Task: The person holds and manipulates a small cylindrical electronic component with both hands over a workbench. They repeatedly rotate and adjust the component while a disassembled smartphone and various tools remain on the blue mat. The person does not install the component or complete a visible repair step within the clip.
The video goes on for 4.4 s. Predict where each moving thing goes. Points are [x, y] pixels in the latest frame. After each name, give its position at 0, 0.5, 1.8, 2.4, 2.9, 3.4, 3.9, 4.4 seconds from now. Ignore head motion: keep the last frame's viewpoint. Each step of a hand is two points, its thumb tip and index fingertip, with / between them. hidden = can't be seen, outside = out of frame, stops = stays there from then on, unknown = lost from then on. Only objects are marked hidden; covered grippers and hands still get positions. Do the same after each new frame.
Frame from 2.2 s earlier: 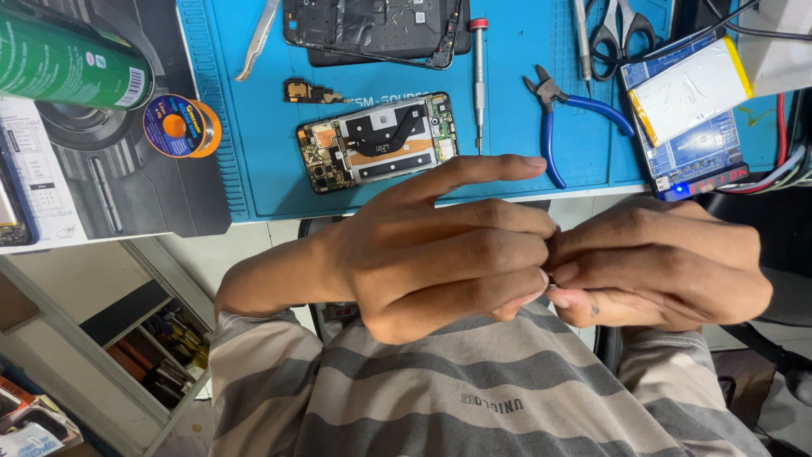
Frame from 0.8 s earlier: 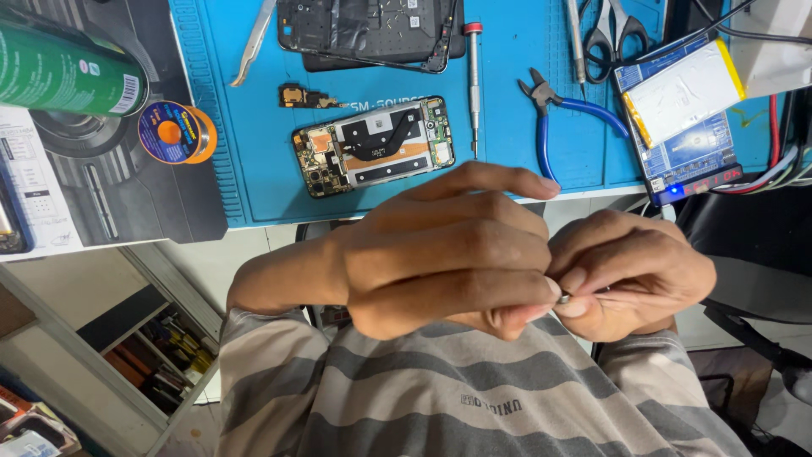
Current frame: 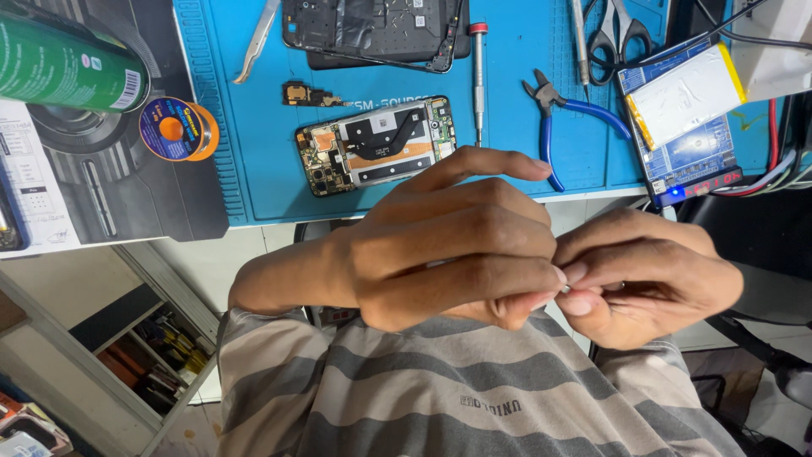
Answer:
small cylindrical metal component: [565, 288] hidden hidden [546, 256] [541, 263] [540, 223] [540, 196] [540, 176]
left hand: [557, 280]/[554, 267] [565, 292]/[562, 255] [541, 258]/[545, 254] [538, 254]/[535, 235] [534, 253]/[537, 200] [541, 228]/[531, 216] [517, 194]/[520, 182] [514, 192]/[524, 173]
right hand: [559, 291]/[586, 261] [547, 281]/[581, 254] [528, 270]/[556, 253] [567, 262]/[593, 226] [577, 261]/[578, 236] [559, 200]/[548, 203] [544, 178]/[539, 167] [556, 163]/[553, 150]

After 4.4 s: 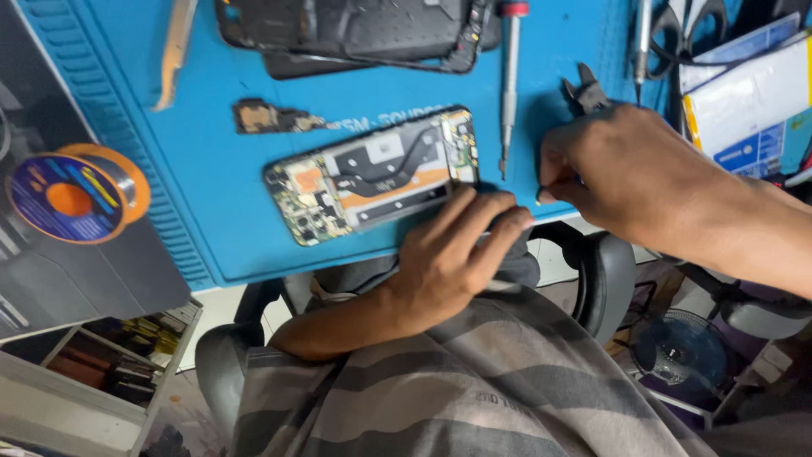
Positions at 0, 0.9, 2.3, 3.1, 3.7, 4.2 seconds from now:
small cylindrical metal component: [538, 202] hidden hidden [543, 252] [544, 269] [548, 269]
left hand: [508, 226]/[519, 208] [528, 260]/[541, 237] [521, 233]/[523, 214] [534, 254]/[528, 242] [545, 271]/[539, 247] [544, 272]/[543, 249]
right hand: [554, 188]/[552, 174] [600, 210]/[588, 210] [546, 220]/[551, 212] [545, 249]/[549, 235] [539, 271]/[555, 255] [543, 268]/[557, 250]

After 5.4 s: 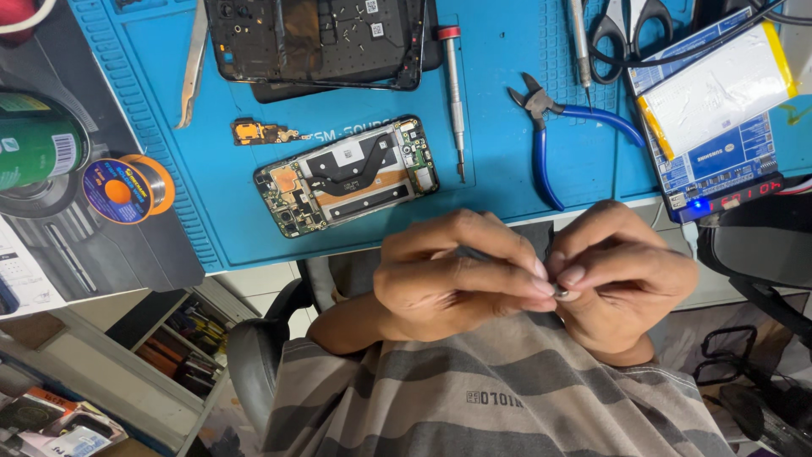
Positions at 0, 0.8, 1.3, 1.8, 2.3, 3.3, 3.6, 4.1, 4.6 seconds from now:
small cylindrical metal component: [560, 292] [509, 243] [514, 251] [515, 271] [515, 273] [506, 295] [516, 302] [515, 312] [514, 304]
thin metal razor blade: hidden [570, 223] [577, 285] [537, 290] [533, 292] [523, 301] [537, 304] [535, 309] [545, 291]
left hand: [543, 316]/[538, 283] [488, 244]/[488, 236] [493, 257]/[493, 235] [501, 269]/[491, 249] [506, 275]/[492, 252] [494, 257]/[478, 277] [503, 265]/[493, 288] [518, 303]/[494, 305] [510, 303]/[490, 303]
right hand: [556, 288]/[572, 270] [571, 231]/[582, 197] [574, 295]/[593, 271] [515, 292]/[569, 304] [506, 299]/[549, 311] [504, 292]/[548, 308] [519, 297]/[563, 313] [509, 305]/[554, 320] [541, 288]/[569, 260]

